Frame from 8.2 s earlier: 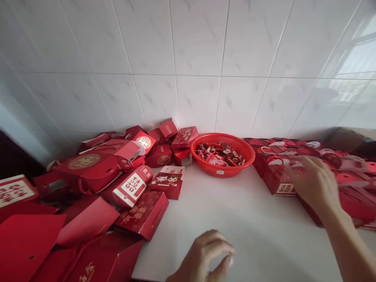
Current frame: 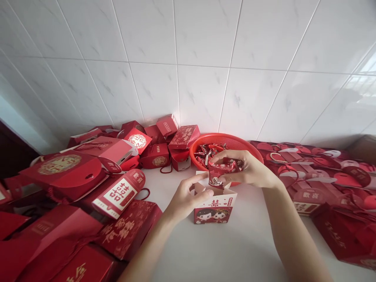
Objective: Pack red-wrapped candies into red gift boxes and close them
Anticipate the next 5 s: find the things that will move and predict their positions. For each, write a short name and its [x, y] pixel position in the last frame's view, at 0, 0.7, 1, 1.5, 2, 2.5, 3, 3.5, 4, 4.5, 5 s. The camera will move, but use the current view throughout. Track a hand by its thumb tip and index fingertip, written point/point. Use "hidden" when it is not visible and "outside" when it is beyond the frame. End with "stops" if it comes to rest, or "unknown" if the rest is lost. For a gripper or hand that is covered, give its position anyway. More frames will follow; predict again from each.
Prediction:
handful of red-wrapped candies: [223, 168] [222, 172] [216, 178] hidden hidden hidden hidden hidden hidden hidden hidden
red candy packet with gold lettering: hidden hidden hidden hidden hidden hidden hidden [215, 172] [210, 184] stops
left hand: [214, 190]/[213, 173] [214, 192]/[212, 174] [214, 193]/[212, 174] [213, 194]/[212, 174] [213, 194]/[212, 176] [212, 194]/[212, 178] [213, 196]/[214, 178] [215, 194]/[218, 180] [208, 183]/[218, 185] [208, 183]/[218, 188] [206, 181]/[210, 201]
right hand: [220, 180]/[212, 164] [219, 183]/[210, 168] [215, 183]/[210, 167] [216, 171]/[214, 170] [241, 161]/[235, 160] [233, 156]/[231, 155] [224, 145]/[228, 147] [219, 176]/[216, 168] [214, 183]/[208, 179] [214, 183]/[207, 180] [217, 182]/[211, 181]

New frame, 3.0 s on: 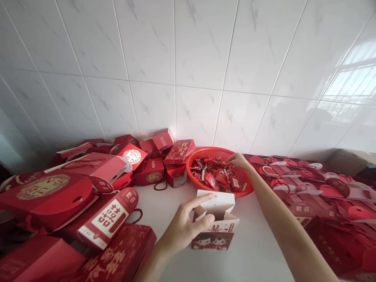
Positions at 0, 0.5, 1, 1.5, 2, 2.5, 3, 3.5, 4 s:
red candy packet with gold lettering: hidden [216, 190] [211, 203] [211, 203] [213, 203] [219, 195] [220, 196] hidden hidden
left hand: [213, 216]/[213, 195] [216, 214]/[217, 198] [209, 202]/[218, 204] [208, 202]/[218, 207] [206, 200]/[211, 222] [206, 199]/[212, 207] [206, 202]/[211, 206] [206, 203]/[208, 197] [206, 205]/[202, 182]
right hand: [221, 160]/[224, 162] [220, 195]/[216, 186] [215, 202]/[209, 198] [215, 202]/[208, 199] [218, 201]/[212, 200] [224, 194]/[219, 192] [225, 195]/[220, 191] [229, 196]/[221, 182] [227, 200]/[223, 197]

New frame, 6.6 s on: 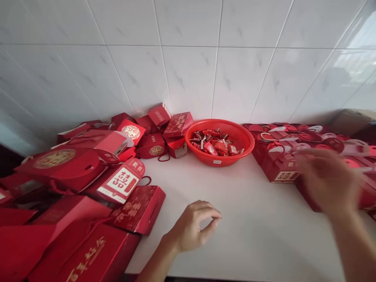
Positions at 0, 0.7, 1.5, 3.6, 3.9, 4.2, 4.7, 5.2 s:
red gift box with gold floral pattern: [138, 209] [165, 189] [197, 189] hidden hidden hidden [198, 184] [198, 187]
left hand: [216, 220]/[223, 223] [199, 216]/[205, 221] [186, 168]/[185, 162] unknown

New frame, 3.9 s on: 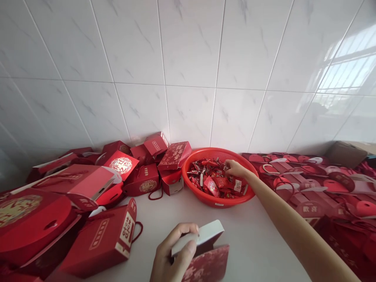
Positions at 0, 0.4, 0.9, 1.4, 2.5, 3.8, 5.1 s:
red gift box with gold floral pattern: hidden hidden [202, 262] [205, 274] [204, 235] [205, 247] [202, 255]
handful of red-wrapped candies: hidden hidden [223, 159] [231, 168] [233, 167] [210, 209] [201, 205]
right hand: [227, 173]/[223, 170] [224, 177]/[212, 173] [222, 161]/[223, 163] [226, 174]/[226, 169] [229, 168]/[226, 168] [197, 206]/[208, 204] [201, 226]/[201, 208]

